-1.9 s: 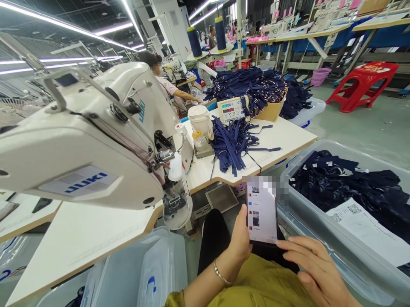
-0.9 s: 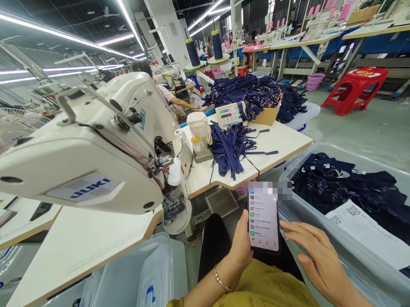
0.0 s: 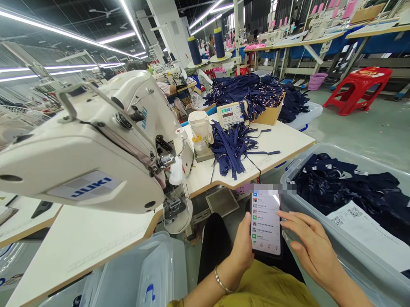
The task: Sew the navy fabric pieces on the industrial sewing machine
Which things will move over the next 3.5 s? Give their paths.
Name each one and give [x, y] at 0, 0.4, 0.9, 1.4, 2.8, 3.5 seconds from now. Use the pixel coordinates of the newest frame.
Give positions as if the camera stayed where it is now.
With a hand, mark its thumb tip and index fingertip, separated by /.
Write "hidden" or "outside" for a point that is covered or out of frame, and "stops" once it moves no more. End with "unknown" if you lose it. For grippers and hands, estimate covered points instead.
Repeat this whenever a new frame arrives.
black smartphone: [266, 220] [266, 221] [266, 222] [267, 222] [279, 242] [267, 219]
left hand: [248, 212]/[264, 211] [249, 212]/[265, 212] [249, 213]/[265, 212] [250, 213]/[267, 212] [261, 233]/[276, 230] [253, 214]/[267, 212]
right hand: [291, 246]/[280, 224] [290, 245]/[280, 223] [288, 252]/[278, 229] [295, 251]/[282, 233] [299, 263]/[294, 231] [285, 237]/[282, 215]

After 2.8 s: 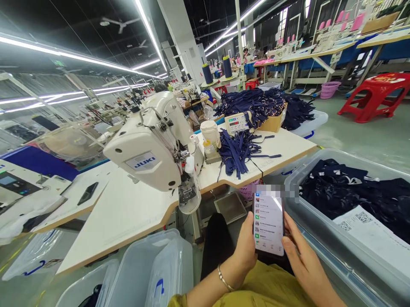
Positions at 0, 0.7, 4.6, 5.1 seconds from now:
black smartphone: [268, 222] [259, 212] hidden hidden
empty clear plastic bin with blue-handled lid inside: [152, 273] [152, 273] hidden [123, 295]
left hand: [252, 211]/[267, 213] [248, 199]/[262, 201] unknown
right hand: [284, 238]/[283, 215] [275, 220]/[273, 203] unknown

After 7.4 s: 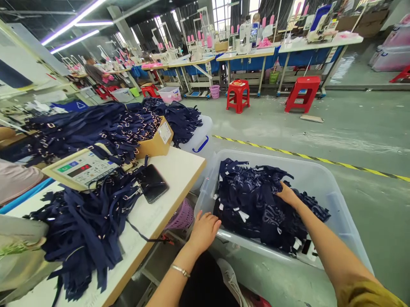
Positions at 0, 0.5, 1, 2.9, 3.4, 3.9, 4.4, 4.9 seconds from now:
bundle of navy patterned fabric pieces: [272, 200] [275, 198] [278, 196] hidden [204, 287] [197, 248] [209, 219] [202, 214]
left hand: [219, 220]/[222, 218] [218, 219]/[221, 221] [218, 221]/[221, 223] [217, 277]/[232, 254] unknown

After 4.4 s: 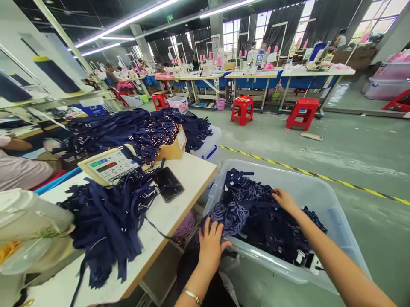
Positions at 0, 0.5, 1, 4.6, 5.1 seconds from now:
bundle of navy patterned fabric pieces: [224, 220] [215, 221] [217, 220] [170, 284] hidden
large bundle of navy patterned fabric pieces: [269, 217] [266, 219] [266, 214] [312, 230] [210, 276]
left hand: [227, 237]/[223, 225] [221, 222]/[220, 219] [222, 224]/[219, 221] [240, 233]/[257, 259] outside
right hand: [269, 197]/[270, 192] [267, 208]/[270, 188] [265, 217]/[259, 211] unknown

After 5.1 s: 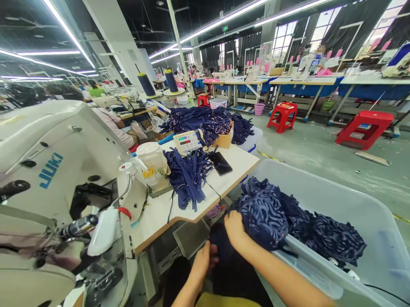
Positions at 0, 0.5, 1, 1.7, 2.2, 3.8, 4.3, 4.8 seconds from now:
large bundle of navy patterned fabric pieces: [256, 220] [255, 218] [242, 224] [244, 216] hidden [244, 223] [245, 223] [246, 229]
white fabric tie strip: hidden hidden [269, 206] [274, 212] [275, 214] [286, 211] [297, 228] [319, 262]
left hand: [214, 237]/[220, 246] [268, 240]/[271, 216] [227, 226]/[232, 211] [270, 194]/[266, 188] unknown

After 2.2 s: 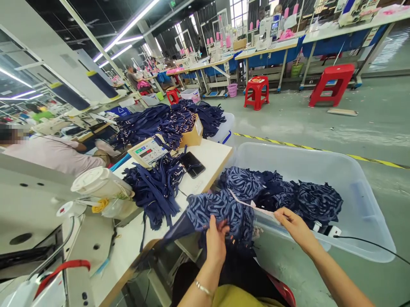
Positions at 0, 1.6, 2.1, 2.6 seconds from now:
large bundle of navy patterned fabric pieces: hidden [227, 222] [227, 222] [206, 252]
white fabric tie strip: [253, 206] [260, 201] [267, 225] [281, 279]

